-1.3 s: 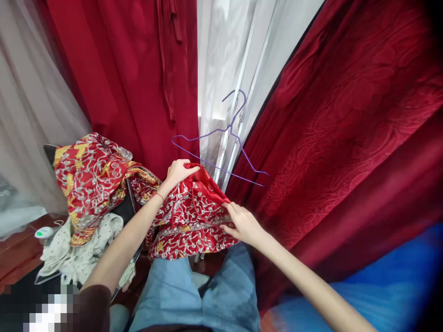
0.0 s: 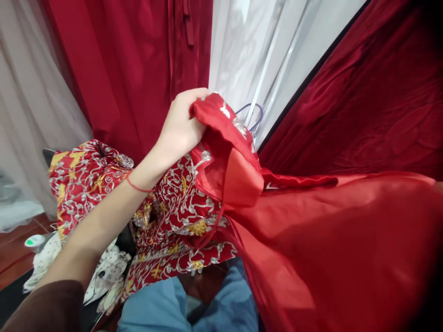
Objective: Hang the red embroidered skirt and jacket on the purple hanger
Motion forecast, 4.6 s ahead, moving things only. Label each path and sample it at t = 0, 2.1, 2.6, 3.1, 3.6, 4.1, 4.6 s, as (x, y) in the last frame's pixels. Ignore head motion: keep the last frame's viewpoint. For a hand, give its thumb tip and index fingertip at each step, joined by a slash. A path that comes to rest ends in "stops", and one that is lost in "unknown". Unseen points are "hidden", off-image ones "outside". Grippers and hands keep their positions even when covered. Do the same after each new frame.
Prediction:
red embroidered skirt: (208, 207) hidden hidden (232, 272) (223, 260) (220, 232) (218, 233)
purple wire hanger: (249, 120) (249, 120) (249, 120) (249, 120) (249, 120) (249, 120) (234, 167)

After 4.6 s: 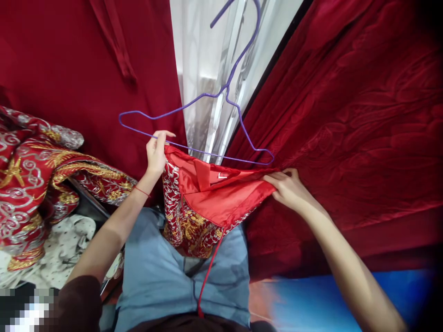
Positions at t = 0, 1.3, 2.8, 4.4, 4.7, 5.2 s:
red embroidered skirt: (206, 205) (202, 200) (191, 196) (196, 200) (191, 212) (191, 221)
purple wire hanger: (213, 118) (209, 125) (215, 119) (210, 120) (204, 127) (216, 122)
left hand: (162, 130)/(170, 140) (161, 153)/(167, 165) (132, 120)/(131, 127) unknown
right hand: (272, 186)/(261, 182) (273, 148)/(257, 144) (245, 152)/(241, 146) (245, 158)/(253, 144) (240, 158)/(252, 142) (221, 171)/(210, 154)

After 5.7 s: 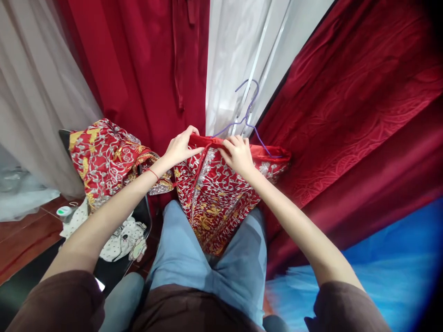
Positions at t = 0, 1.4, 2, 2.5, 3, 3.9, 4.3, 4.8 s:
red embroidered skirt: (220, 189) (222, 182) (219, 181) (220, 181) (226, 178) (227, 173) (229, 177) (229, 173)
left hand: (204, 148)/(199, 136) (195, 129)/(194, 135) (197, 131)/(195, 138) (201, 135)/(197, 133) (200, 136)/(197, 134) (202, 139)/(199, 136) (192, 151)/(185, 145) (196, 191)/(195, 197)
right hand: (220, 148)/(219, 146) (215, 148)/(206, 148) (212, 98)/(212, 100) (223, 126)/(220, 124) (198, 185)/(196, 191) (199, 183)/(198, 186) (199, 186)/(197, 192) (198, 188)/(195, 192)

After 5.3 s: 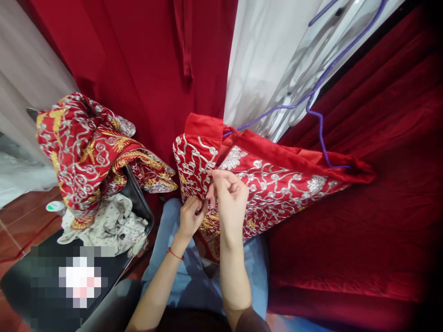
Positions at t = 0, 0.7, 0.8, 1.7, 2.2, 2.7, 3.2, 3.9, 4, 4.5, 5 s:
red embroidered skirt: (255, 184) (266, 185) (264, 185) (263, 191) (255, 193) (253, 191) (252, 188) (251, 187) (250, 188) (247, 187) (247, 189)
left hand: (204, 205)/(200, 213) (208, 206)/(202, 217) (205, 205)/(200, 214) (206, 206)/(200, 215) (206, 201)/(202, 207) (203, 196)/(206, 196) (213, 203)/(213, 195) (214, 209)/(219, 206) (211, 207)/(218, 203) (198, 200)/(207, 200) (197, 199)/(201, 205)
right hand: (214, 171)/(208, 174) (236, 148)/(221, 149) (228, 149)/(218, 155) (221, 131)/(215, 130) (225, 195)/(226, 193) (219, 215)/(227, 201) (242, 216)/(234, 213) (223, 205)/(222, 207) (214, 209)/(217, 203) (205, 216)/(200, 205) (204, 222)/(200, 220)

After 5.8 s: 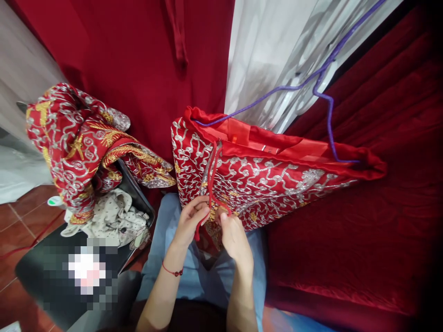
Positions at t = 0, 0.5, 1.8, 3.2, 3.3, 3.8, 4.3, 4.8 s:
red embroidered skirt: (249, 184) (251, 182) (250, 182) (254, 179) (253, 179) (247, 183) (261, 184) (242, 194)
left hand: (209, 206)/(210, 199) (198, 196)/(209, 189) (192, 196)/(193, 198) (205, 216)/(207, 209) (207, 213)/(209, 205) (165, 153)/(163, 148) (220, 143)/(220, 146) (215, 129)/(216, 137)
right hand: (222, 212)/(216, 227) (228, 209)/(228, 223) (215, 219)/(211, 221) (211, 223)/(218, 206) (213, 220)/(220, 202) (333, 202)/(341, 196) (221, 151)/(219, 149) (234, 135)/(228, 141)

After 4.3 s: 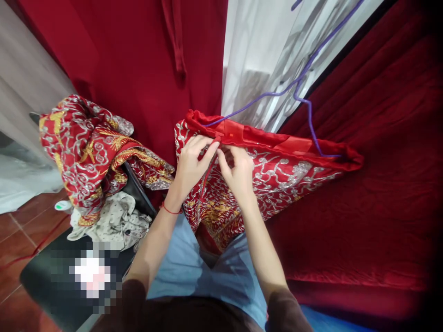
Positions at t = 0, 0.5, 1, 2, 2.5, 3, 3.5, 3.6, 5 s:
red embroidered skirt: (256, 180) (240, 190) (242, 183) (248, 179) (242, 186) (244, 189) (241, 182) stops
left hand: (218, 145)/(218, 148) (213, 132)/(215, 139) (210, 133)/(211, 142) (206, 142)/(210, 147) (219, 172)/(219, 170) (220, 169)/(218, 172) (205, 138)/(203, 138) (202, 135)/(200, 133) (198, 137)/(177, 155)
right hand: (219, 152)/(217, 150) (230, 137)/(225, 143) (242, 136)/(236, 145) (236, 149)/(225, 157) (219, 164)/(208, 162) (218, 162)/(215, 161) (245, 143)/(241, 143) (250, 141)/(245, 142) (252, 144)/(247, 141)

